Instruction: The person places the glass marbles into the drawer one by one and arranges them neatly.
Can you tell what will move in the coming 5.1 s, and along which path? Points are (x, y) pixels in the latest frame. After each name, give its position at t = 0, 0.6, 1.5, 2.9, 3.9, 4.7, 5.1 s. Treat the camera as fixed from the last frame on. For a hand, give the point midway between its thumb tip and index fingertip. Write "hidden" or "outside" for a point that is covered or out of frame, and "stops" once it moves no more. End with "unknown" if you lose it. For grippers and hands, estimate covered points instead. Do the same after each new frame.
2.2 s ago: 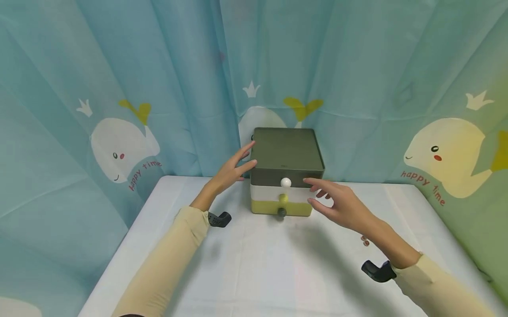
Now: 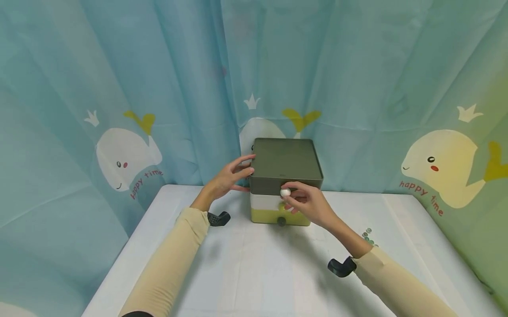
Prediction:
dark green drawer with white knob: (286, 187) (287, 191) (289, 204) (288, 210) stops
right hand: (284, 196) (284, 202) (287, 228) (287, 242) (325, 251) (364, 229) (372, 226)

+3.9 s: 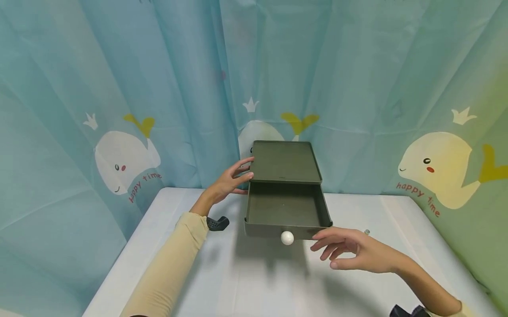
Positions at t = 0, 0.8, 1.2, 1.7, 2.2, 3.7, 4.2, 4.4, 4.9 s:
right hand: (324, 252) (363, 230) (371, 227) (371, 224) (367, 228) (368, 235) (368, 235) (368, 235) (372, 229)

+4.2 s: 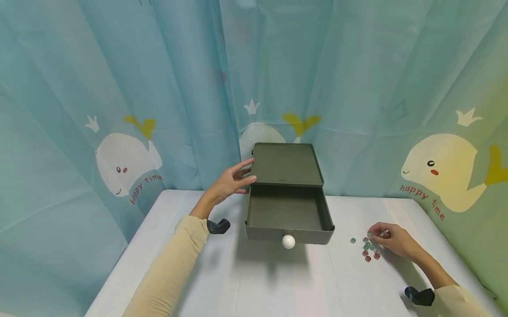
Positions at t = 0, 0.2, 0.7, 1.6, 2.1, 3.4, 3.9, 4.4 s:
greenish glass marble: (370, 235) (370, 235) (374, 229) (373, 202) (374, 183) (337, 156) (309, 162) (280, 178)
right hand: (371, 238) (371, 239) (375, 232) (375, 206) (375, 187) (338, 161) (311, 167) (281, 181)

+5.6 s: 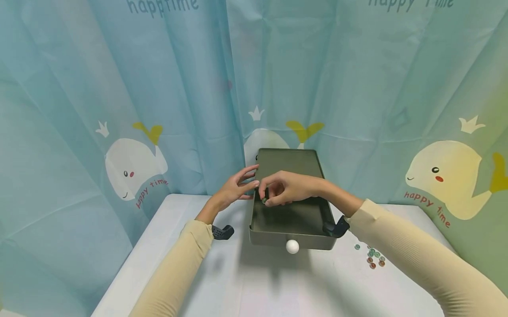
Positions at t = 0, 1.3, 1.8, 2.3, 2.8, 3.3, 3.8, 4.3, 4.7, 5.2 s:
right hand: (265, 204) (267, 196) (281, 192) (309, 190) (335, 196) (353, 206) (366, 222) (380, 240) (388, 251) (388, 255)

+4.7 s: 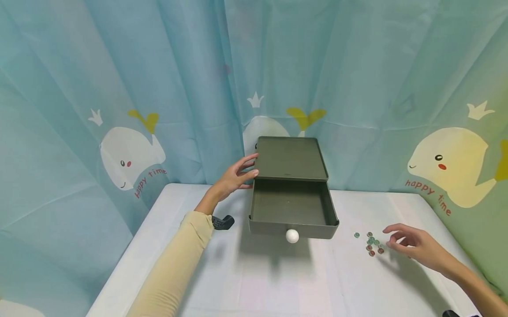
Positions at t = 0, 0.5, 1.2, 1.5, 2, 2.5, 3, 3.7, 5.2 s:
clear glass marble: (381, 246) (381, 246) (381, 246) (382, 246) (383, 247) (383, 247) (386, 247) (390, 226) (378, 188)
right hand: (388, 240) (387, 245) (385, 248) (384, 250) (383, 251) (383, 251) (386, 249) (390, 229) (377, 190)

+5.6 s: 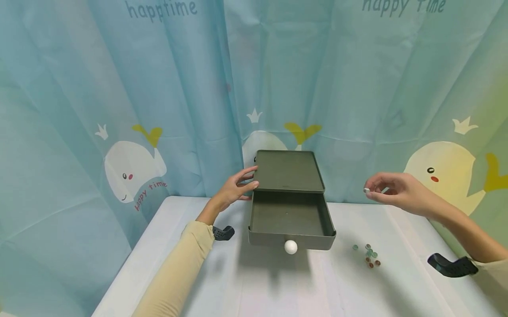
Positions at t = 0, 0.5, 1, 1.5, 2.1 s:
clear glass marble: (367, 190) (346, 186) (322, 185) (299, 188) (278, 198)
right hand: (369, 196) (349, 191) (323, 189) (300, 191) (280, 202)

